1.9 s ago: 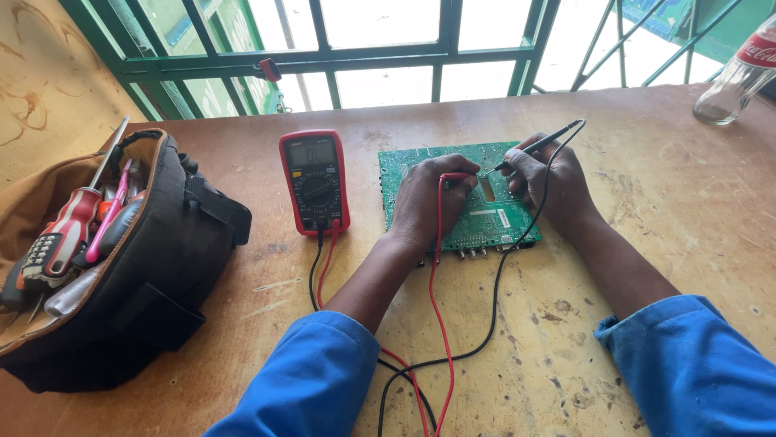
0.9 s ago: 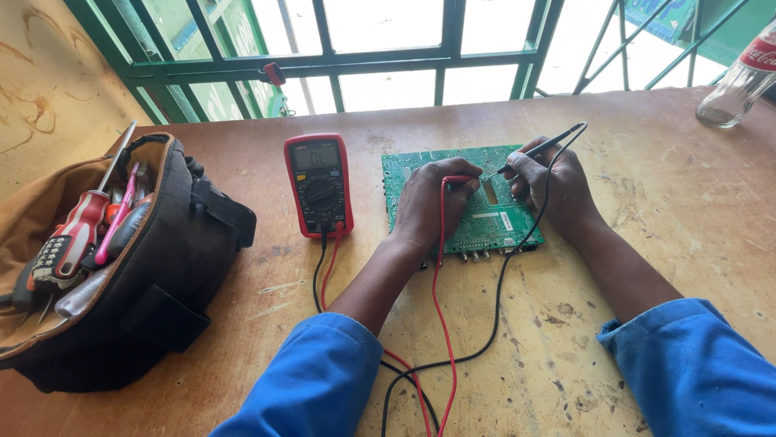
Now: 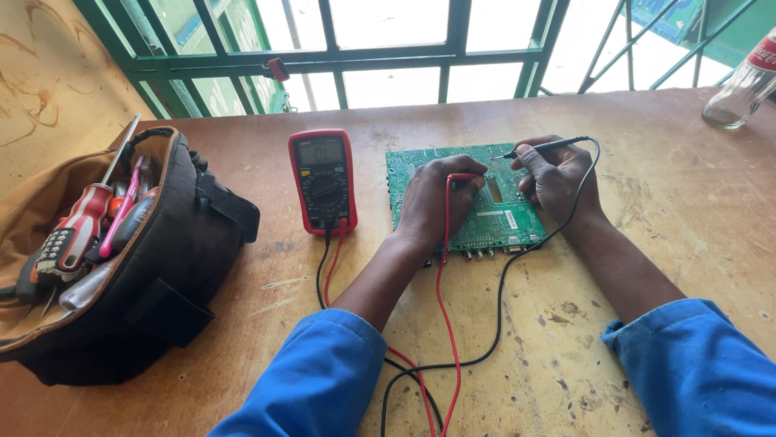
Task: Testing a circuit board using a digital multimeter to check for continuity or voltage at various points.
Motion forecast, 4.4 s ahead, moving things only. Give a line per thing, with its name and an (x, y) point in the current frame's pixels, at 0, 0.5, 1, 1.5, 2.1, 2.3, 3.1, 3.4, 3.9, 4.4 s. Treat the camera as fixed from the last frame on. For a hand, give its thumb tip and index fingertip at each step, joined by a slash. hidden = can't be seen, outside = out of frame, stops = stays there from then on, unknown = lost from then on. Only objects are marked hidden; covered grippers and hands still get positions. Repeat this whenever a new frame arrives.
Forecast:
red multimeter probe: (464, 177) (465, 177) (466, 178) (465, 176) (447, 158) (410, 140) (399, 155) stops
left hand: (482, 180)/(492, 169) (480, 180)/(492, 169) (481, 181)/(493, 169) (481, 180)/(491, 170) (474, 164)/(478, 153) (431, 139)/(430, 126) (416, 153)/(413, 152) stops

